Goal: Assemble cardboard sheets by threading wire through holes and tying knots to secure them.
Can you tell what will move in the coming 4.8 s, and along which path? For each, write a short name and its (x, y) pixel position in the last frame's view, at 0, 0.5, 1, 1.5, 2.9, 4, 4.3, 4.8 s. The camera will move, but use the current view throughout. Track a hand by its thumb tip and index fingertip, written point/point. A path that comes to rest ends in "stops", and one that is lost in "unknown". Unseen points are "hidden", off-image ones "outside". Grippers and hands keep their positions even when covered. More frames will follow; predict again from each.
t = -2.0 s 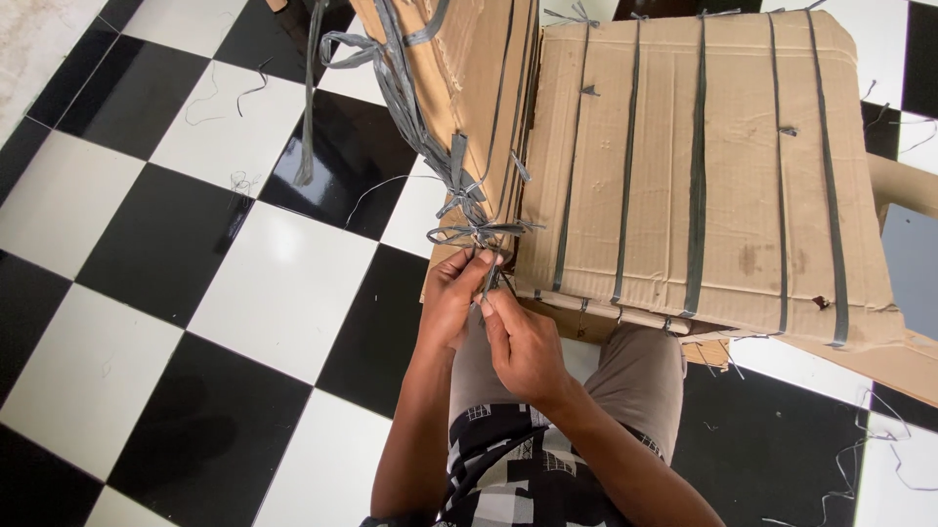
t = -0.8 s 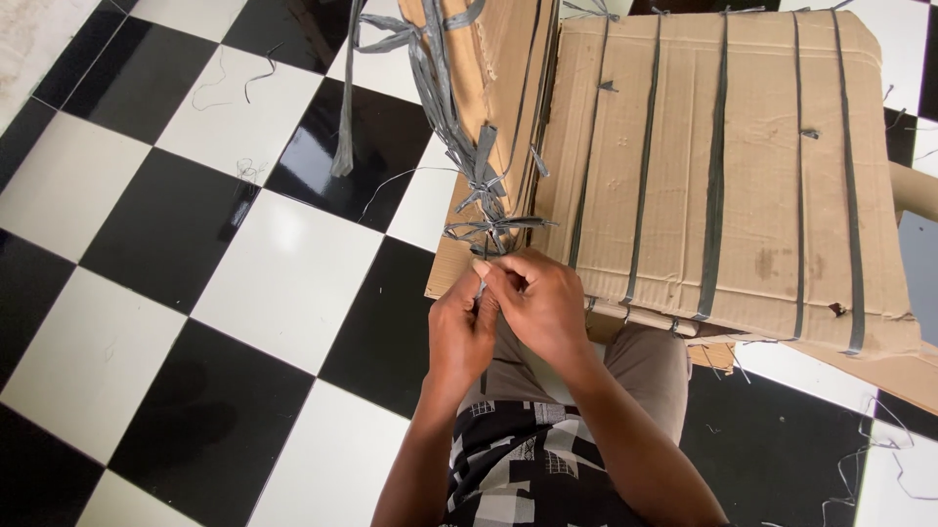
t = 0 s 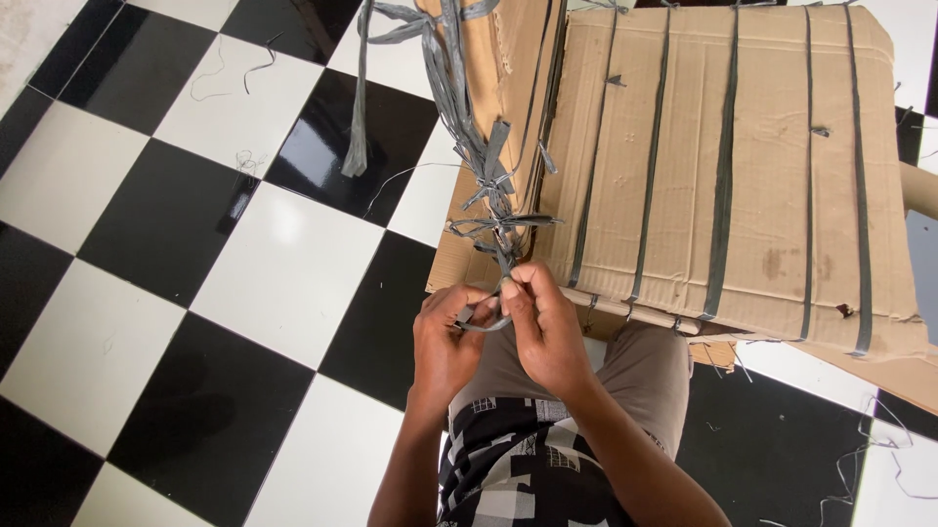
left hand: (496, 300)/(492, 311) (499, 315)/(490, 329) (498, 329)/(493, 343) (469, 306)/(481, 326) (485, 265)/(489, 280) (491, 297)/(476, 321) (434, 280)/(456, 307) (413, 245)/(428, 272)
right hand: (515, 284)/(501, 289) (515, 284)/(501, 271) (504, 291)/(496, 278) (503, 297)/(493, 276) (501, 285)/(502, 309) (504, 294)/(508, 326) (501, 295)/(501, 325) (516, 302)/(495, 284)

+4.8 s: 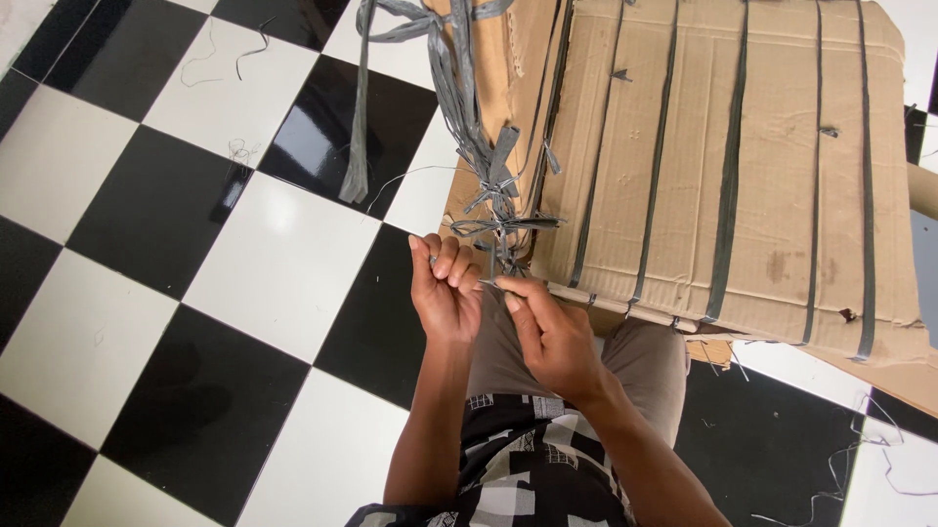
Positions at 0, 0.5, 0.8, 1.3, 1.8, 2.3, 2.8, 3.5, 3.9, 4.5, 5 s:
gray plastic tying string: (490, 281) (505, 262) (506, 255) (505, 256) (508, 251) (511, 254) (510, 257) (502, 257) (510, 270) (509, 271) (510, 262)
left hand: (410, 238)/(425, 266) (402, 204)/(420, 232) (391, 189)/(408, 217) (404, 197)/(417, 198) (426, 165)/(436, 170) (433, 154)/(439, 166) (397, 215)/(408, 216) (553, 318)/(556, 330) (496, 260)/(506, 269) (518, 260)/(521, 255) (501, 271)/(508, 265)
right hand: (515, 297)/(494, 279) (552, 284)/(531, 273) (575, 271)/(561, 276) (549, 288)/(536, 295) (559, 249)/(549, 285) (556, 265)/(544, 302) (550, 259)/(549, 283) (509, 250)/(513, 279) (524, 249)/(515, 267) (512, 277)/(508, 284) (530, 260)/(516, 248)

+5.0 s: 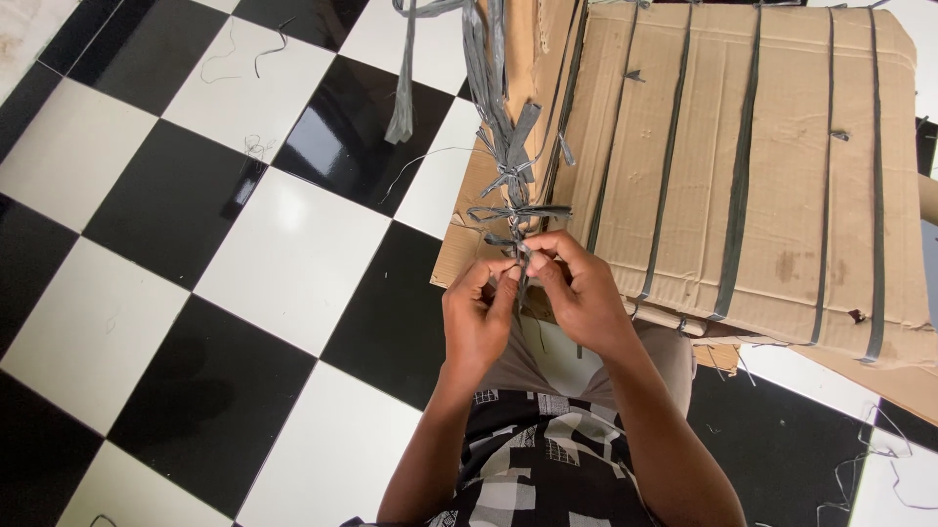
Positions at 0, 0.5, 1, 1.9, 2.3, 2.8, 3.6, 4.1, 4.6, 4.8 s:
left hand: (511, 268)/(517, 262) (507, 265)/(513, 269) (500, 256)/(506, 271) (514, 260)/(514, 240) (512, 251)/(512, 242) (512, 252)/(510, 250) (513, 254)/(510, 252) (516, 257)/(498, 239) (520, 259)/(513, 256) (512, 256)/(511, 251)
right hand: (540, 258)/(525, 245) (530, 257)/(507, 242) (525, 262)/(503, 245) (524, 259)/(512, 252) (522, 256)/(515, 251) (533, 249)/(525, 248) (529, 255)/(514, 245) (529, 256)/(511, 246) (531, 259)/(516, 252) (526, 262)/(518, 252)

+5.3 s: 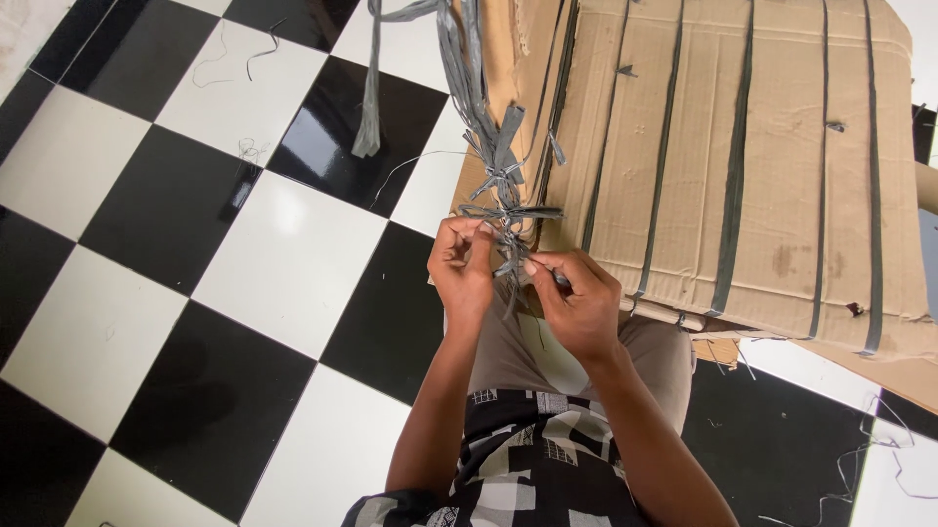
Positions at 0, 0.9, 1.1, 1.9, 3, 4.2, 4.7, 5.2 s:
left hand: (489, 228)/(489, 223) (487, 204)/(486, 219) (487, 205)/(487, 219) (523, 249)/(506, 222) (527, 241)/(498, 218) (545, 261)/(490, 225) (546, 274)/(492, 226) (547, 274)/(492, 227)
right hand: (531, 260)/(530, 255) (531, 288)/(520, 283) (532, 291)/(520, 289) (545, 284)/(536, 287) (557, 217)/(547, 217) (551, 208)/(538, 183) (545, 206)/(538, 191) (544, 186)/(541, 185)

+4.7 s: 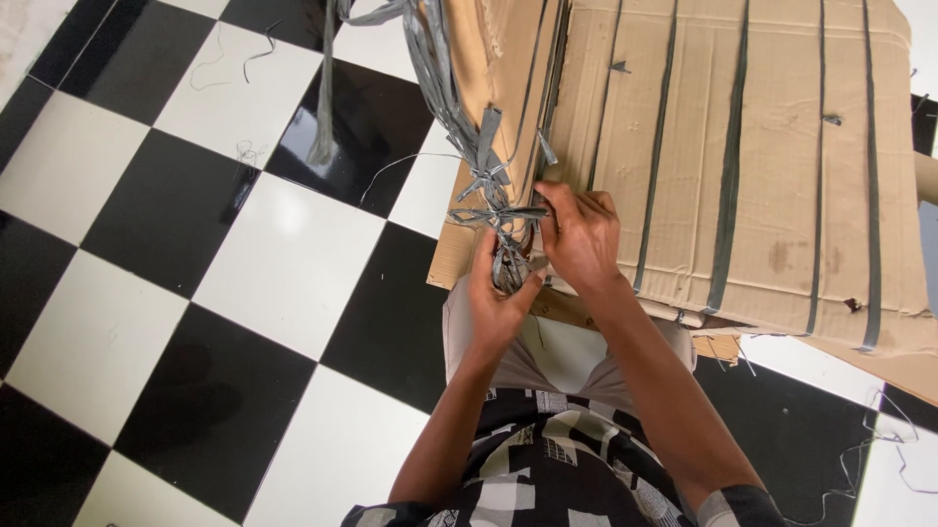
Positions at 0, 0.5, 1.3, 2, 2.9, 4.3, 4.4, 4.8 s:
left hand: (547, 273)/(492, 225) (548, 272)/(492, 226) (546, 272)/(494, 226) (540, 270)/(495, 229) (540, 269)/(494, 228) (532, 273)/(485, 231) (526, 272)/(482, 234) (521, 278)/(500, 264)
right hand: (545, 204)/(538, 189) (543, 184)/(540, 183) (554, 186)/(538, 186) (539, 195)/(537, 189) (540, 181)/(544, 188) (537, 225)/(538, 206) stops

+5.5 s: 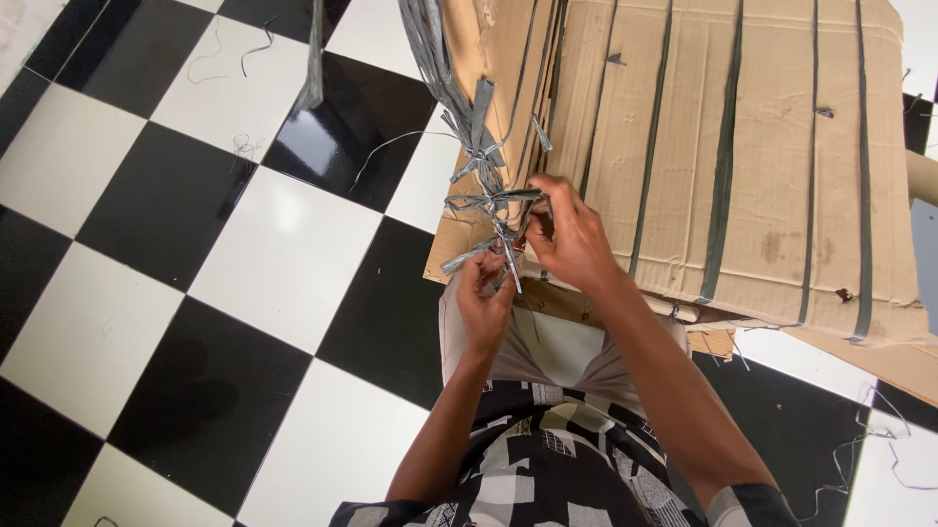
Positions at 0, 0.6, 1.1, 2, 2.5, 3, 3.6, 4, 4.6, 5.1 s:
left hand: (521, 269)/(498, 254) (520, 273)/(496, 253) (511, 267)/(481, 243) (516, 266)/(506, 257) (505, 273)/(500, 262) (498, 318)/(497, 304) (513, 338)/(512, 322) (513, 343)/(512, 327) (529, 339)/(530, 324) (541, 322)/(541, 300)
right hand: (535, 220)/(532, 178) (532, 263)/(526, 246) (528, 266)/(522, 260) (540, 273)/(533, 272) (561, 280)/(560, 276) (551, 348)/(550, 344) (554, 361)/(548, 356) (552, 359)/(548, 356) (561, 368)/(557, 365) (575, 378)/(569, 371)

